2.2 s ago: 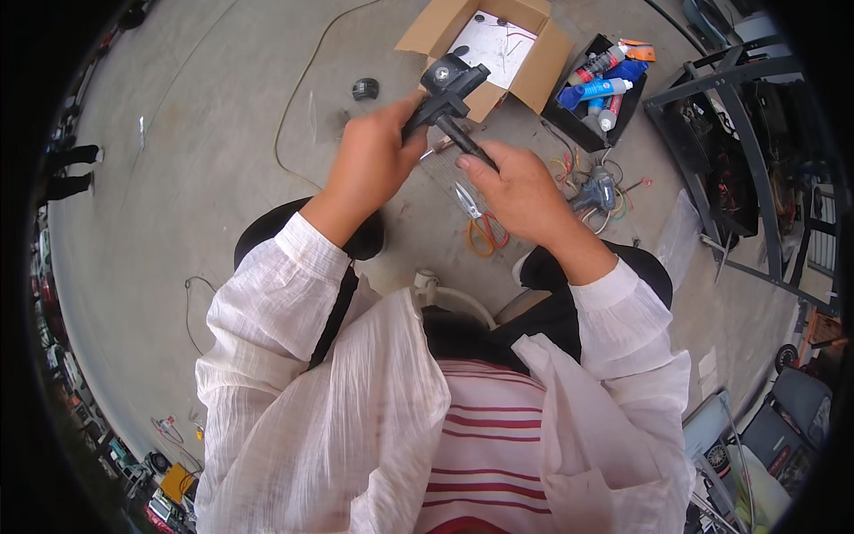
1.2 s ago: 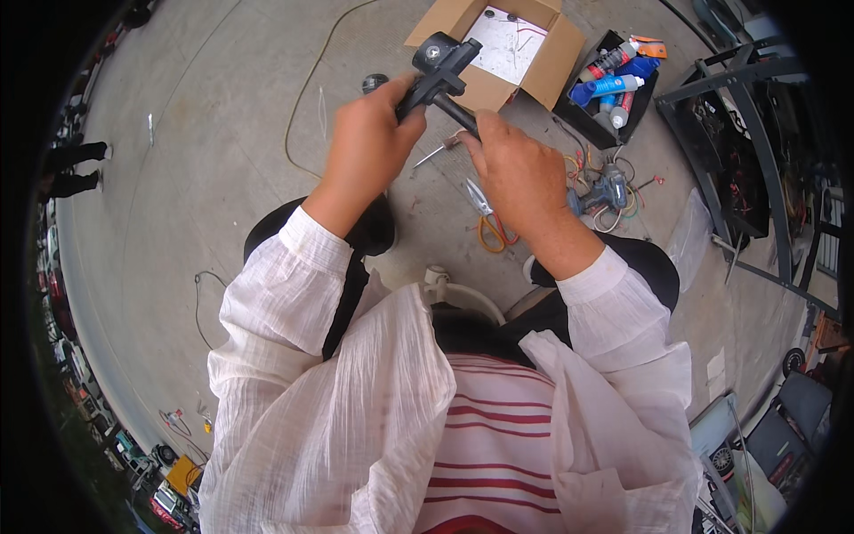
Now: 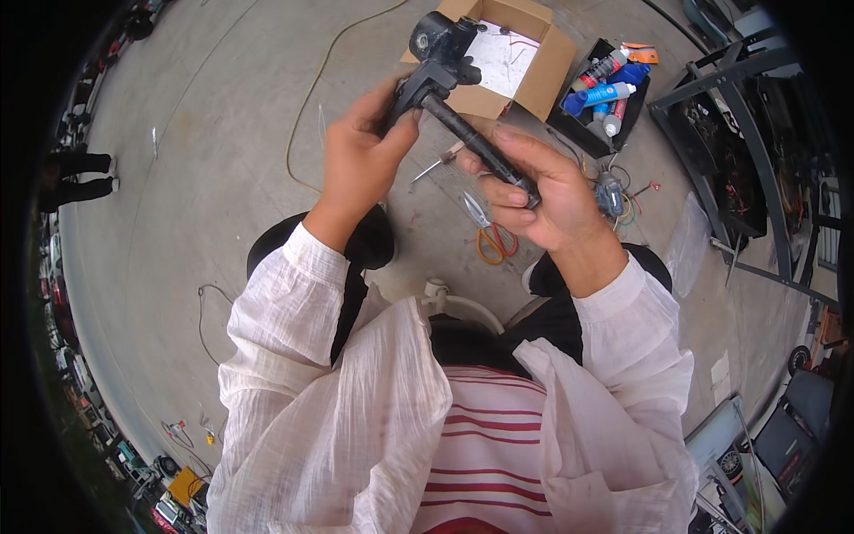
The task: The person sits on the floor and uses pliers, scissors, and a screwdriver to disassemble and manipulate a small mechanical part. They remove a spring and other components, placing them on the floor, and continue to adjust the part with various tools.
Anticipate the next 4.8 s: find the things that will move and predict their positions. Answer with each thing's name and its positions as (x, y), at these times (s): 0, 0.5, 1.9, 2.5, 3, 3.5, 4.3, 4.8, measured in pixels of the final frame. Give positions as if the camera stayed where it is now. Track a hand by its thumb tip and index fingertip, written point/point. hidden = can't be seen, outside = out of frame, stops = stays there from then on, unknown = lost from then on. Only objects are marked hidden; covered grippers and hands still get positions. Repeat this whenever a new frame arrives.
black brake master cylinder housing: (443, 44) (434, 80) (434, 75) (437, 50) (435, 46) (428, 62) (470, 99) (469, 104)
curved black brake lever: (402, 100) (403, 114) (404, 113) (393, 107) (390, 105) (394, 110) (415, 136) (416, 140)
long black socket tool: (480, 148) (444, 127) (449, 130) (454, 129) (474, 145) (461, 136) (460, 188) (458, 193)
left hand: (418, 114)/(414, 77) (409, 128)/(406, 99) (408, 131)/(408, 98) (405, 119)/(402, 83) (405, 118)/(397, 80) (403, 123)/(398, 92) (416, 148)/(437, 106) (413, 152)/(436, 112)
right hand: (500, 130)/(463, 132) (460, 153)/(470, 128) (468, 156)/(474, 135) (472, 159)/(459, 161) (496, 134)/(460, 142) (470, 148)/(460, 135) (454, 208)/(455, 214) (450, 221)/(460, 219)

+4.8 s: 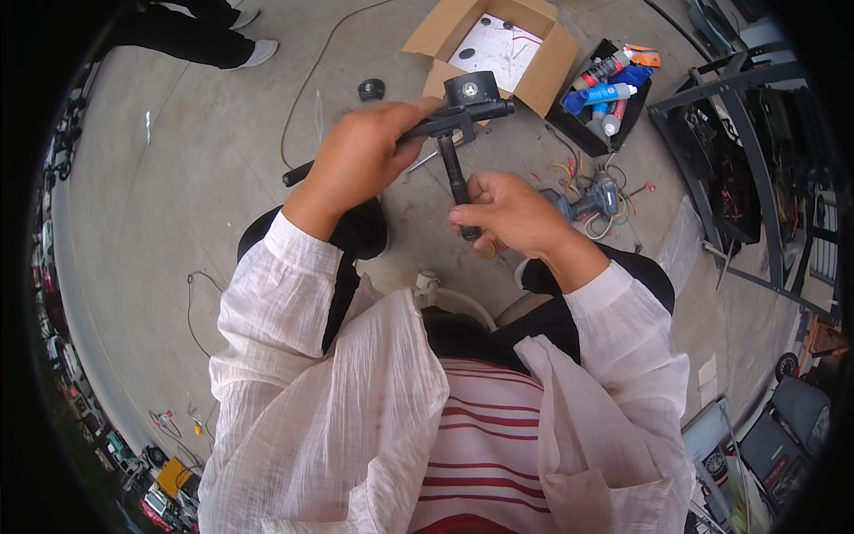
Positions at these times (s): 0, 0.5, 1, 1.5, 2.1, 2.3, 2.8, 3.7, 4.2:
black brake master cylinder housing: (474, 96) (466, 77) (443, 55) (488, 73) (486, 74) (481, 70) (484, 74) (481, 72) (477, 81)
curved black brake lever: (418, 129) (415, 118) (400, 101) (449, 119) (448, 122) (443, 120) (446, 122) (443, 122) (417, 161)
long black socket tool: (458, 184) (466, 159) (508, 142) (518, 138) (515, 138) (512, 140) (509, 141) (508, 136) (513, 134)
left hand: (414, 141)/(440, 102) (416, 131)/(431, 91) (409, 113)/(410, 77) (448, 136)/(459, 92) (443, 135)/(456, 91) (441, 136)/(452, 91) (443, 138)/(453, 94) (444, 136)/(452, 93) (446, 123)/(452, 102)
right hand: (449, 213)/(458, 211) (462, 192)/(461, 198) (488, 158)/(488, 178) (484, 123)/(468, 139) (479, 124)/(472, 137) (483, 120)/(471, 133) (483, 121)/(468, 134) (474, 130)/(474, 136) (503, 108)/(494, 120)

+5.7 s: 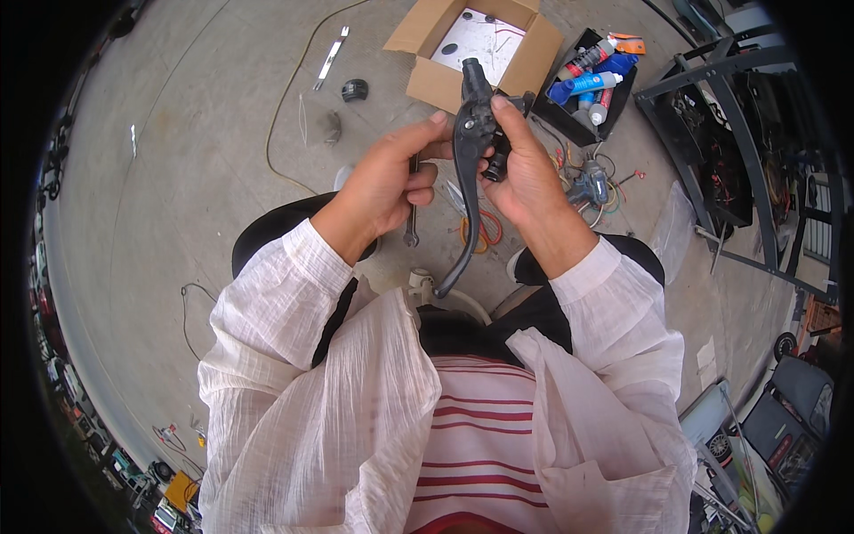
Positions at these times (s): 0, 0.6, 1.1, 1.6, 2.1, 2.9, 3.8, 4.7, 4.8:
black brake master cylinder housing: (478, 101) (474, 106) (479, 102) (474, 95) (494, 81) (503, 87) (467, 118) (441, 128) (437, 127)
curved black brake lever: (468, 194) (462, 199) (482, 201) (499, 196) (521, 197) (526, 196) (496, 207) (471, 211) (469, 210)
long black socket tool: (506, 144) (520, 129) (511, 143) (512, 153) (535, 82) (549, 90) (507, 136) (481, 148) (478, 149)
small metal wrench: (411, 214) (416, 222) (414, 217) (424, 143) (423, 143) (418, 154) (397, 206) stops
small silver pivot bolt: hidden hidden (445, 137) (457, 134) (469, 132) (440, 166) hidden hidden hidden
left hand: (441, 120)/(454, 140) (454, 135)/(457, 139) (455, 139)/(468, 134) (463, 150)/(464, 138) (458, 144)/(456, 134) (429, 164)/(427, 157) (444, 96)/(458, 131) (437, 106)/(438, 145) (430, 104)/(436, 143)
right hand: (500, 99)/(489, 115) (487, 111)/(482, 119) (502, 99)/(491, 121) (510, 95)/(483, 110) (541, 88)/(506, 107) (540, 92)/(514, 113) (490, 116)/(469, 125) (461, 135)/(446, 145) (467, 134)/(448, 146)

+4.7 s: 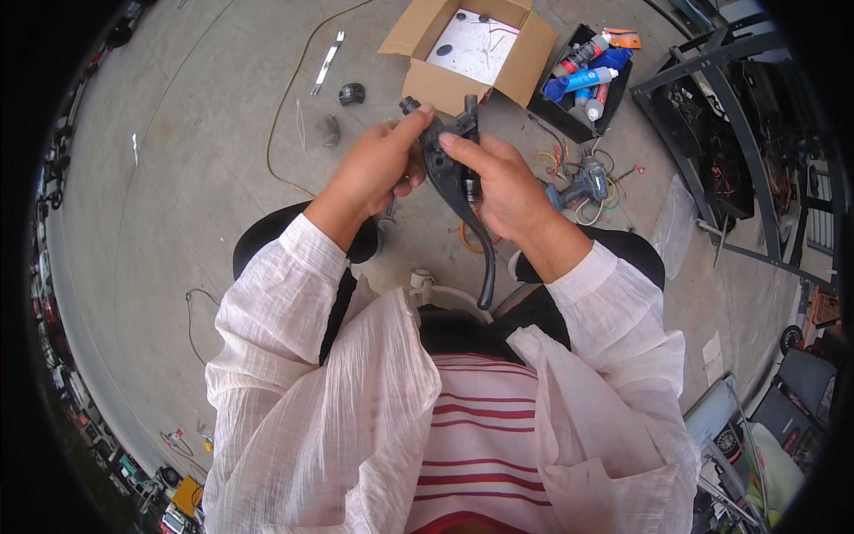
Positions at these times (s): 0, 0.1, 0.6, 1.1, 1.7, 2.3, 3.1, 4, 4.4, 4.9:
black brake master cylinder housing: (431, 128) (427, 128) (408, 114) (373, 95) (357, 93) (401, 115) (415, 114) (399, 107) (397, 106) (391, 104)
curved black brake lever: (464, 210) (462, 208) (458, 189) (446, 185) (474, 185) hidden hidden (495, 145) stops
long black socket tool: (471, 147) (469, 148) (481, 140) (458, 150) (485, 159) (485, 148) (486, 147) (478, 153) (483, 152) (486, 157)
small metal wrench: (391, 207) (390, 209) (399, 189) (378, 176) (359, 174) (377, 182) (398, 183) stops
left hand: (426, 107)/(430, 145) (420, 106)/(428, 144) (384, 87)/(411, 112) (347, 69)/(386, 86) (329, 78)/(352, 97) (376, 89)/(404, 102) (389, 101)/(420, 83) (370, 93)/(409, 76) (369, 93)/(406, 76) (365, 92)/(400, 76)
right hand: (451, 135)/(437, 145) (456, 134)/(439, 146) (456, 134)/(446, 147) (430, 180)/(438, 183) (468, 161)/(468, 170) (465, 137)/(461, 144) (471, 134)/(460, 137) (459, 155)/(447, 141) (463, 147)/(452, 141) (467, 150)/(454, 147)

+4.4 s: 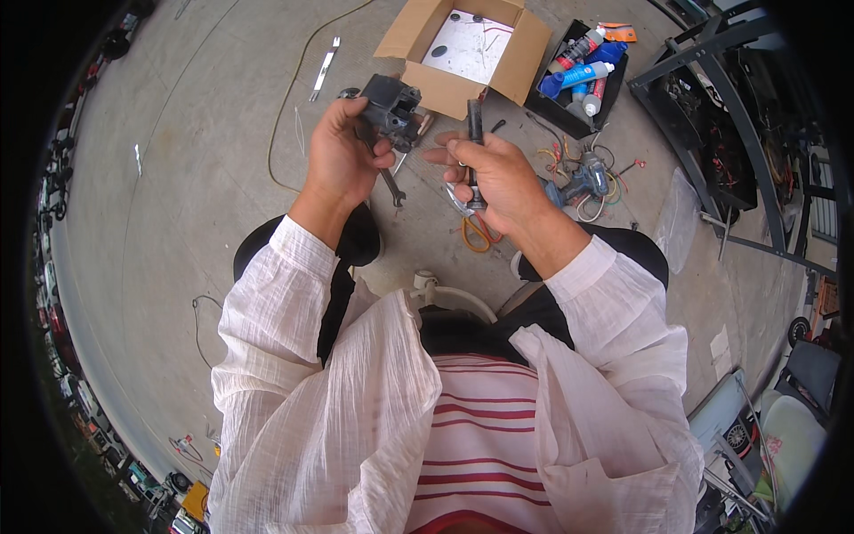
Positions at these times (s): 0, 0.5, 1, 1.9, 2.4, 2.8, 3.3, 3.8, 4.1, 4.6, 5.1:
black brake master cylinder housing: (388, 111) (382, 109) (376, 109) (339, 99) (299, 105) (284, 105) (270, 111) (178, 188) (177, 192) (171, 217) (161, 239)
long black socket tool: (475, 152) (479, 158) (470, 160) (422, 202) (447, 214) (461, 231) (477, 218) (494, 163) (493, 146) (322, 115) (311, 115)
small metal wrench: (391, 183) (389, 181) (393, 180) (376, 183) (419, 201) (445, 228) (452, 223) stops
left hand: (359, 99)/(396, 81) (356, 99)/(391, 81) (349, 99)/(386, 92) (304, 100)/(347, 81) (261, 112)/(301, 88) (249, 115)/(288, 85) (234, 123)/(274, 92) (171, 196)/(195, 151) (179, 186)/(190, 165) (163, 206)/(186, 174) (149, 229)/(179, 193)
right hand: (455, 149)/(444, 143) (459, 151)/(447, 149) (443, 149)/(442, 157) (394, 216)/(404, 217) (425, 219)/(434, 222) (445, 239)/(452, 241) (464, 223)/(471, 229) (478, 169)/(482, 174) (476, 151)/(489, 160) (313, 128)/(317, 125) (305, 126)/(307, 124)

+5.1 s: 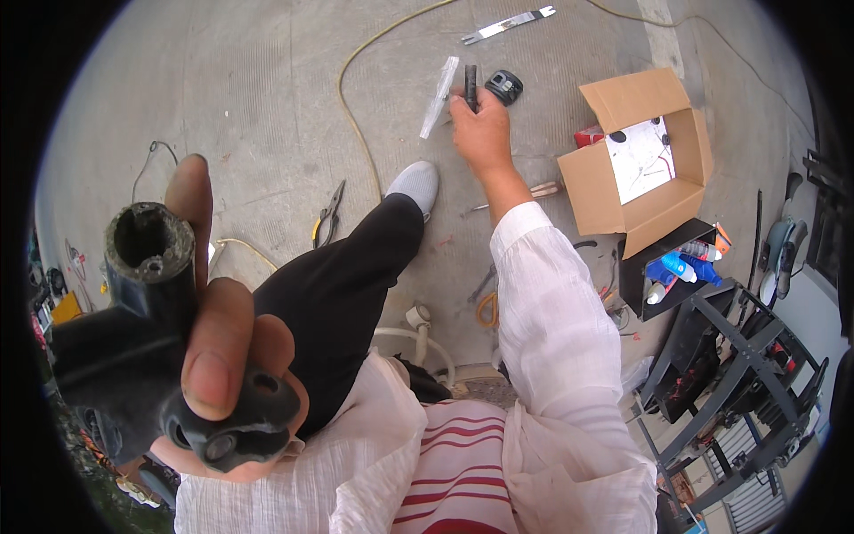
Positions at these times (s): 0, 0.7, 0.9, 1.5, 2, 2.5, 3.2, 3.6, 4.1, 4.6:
black brake master cylinder housing: (153, 360) (152, 367) (155, 356) (171, 379) (234, 357) (348, 348) (360, 366) (264, 307) (319, 290) (474, 233)
long black socket tool: (471, 91) (449, 120) (464, 104) (479, 98) (523, 182) (547, 298) (535, 298) (517, 231) (532, 322) (598, 360)
small silver nut: hidden hidden hidden hidden (504, 154) (514, 195) (528, 260) hidden hidden hidden
small clear plastic bag: (439, 97) (432, 95) (453, 93) (459, 95) (464, 110) stops
left hand: (105, 281)/(201, 179) (105, 291)/(193, 186) (104, 289)/(199, 183) (118, 297)/(220, 184) (137, 362)/(279, 189) (225, 365)/(413, 268) (234, 343)/(400, 341) (193, 369)/(315, 177) (262, 352)/(391, 168) (431, 212)/(518, 194)
right hand: (454, 99)/(454, 93) (424, 108)/(434, 120) (433, 109)/(445, 116) (461, 100)/(461, 111) (524, 165)/(503, 133) (552, 285)/(542, 253) (537, 276)/(528, 246) (514, 212)/(510, 200) (542, 308)/(539, 308) (617, 362)/(616, 359)

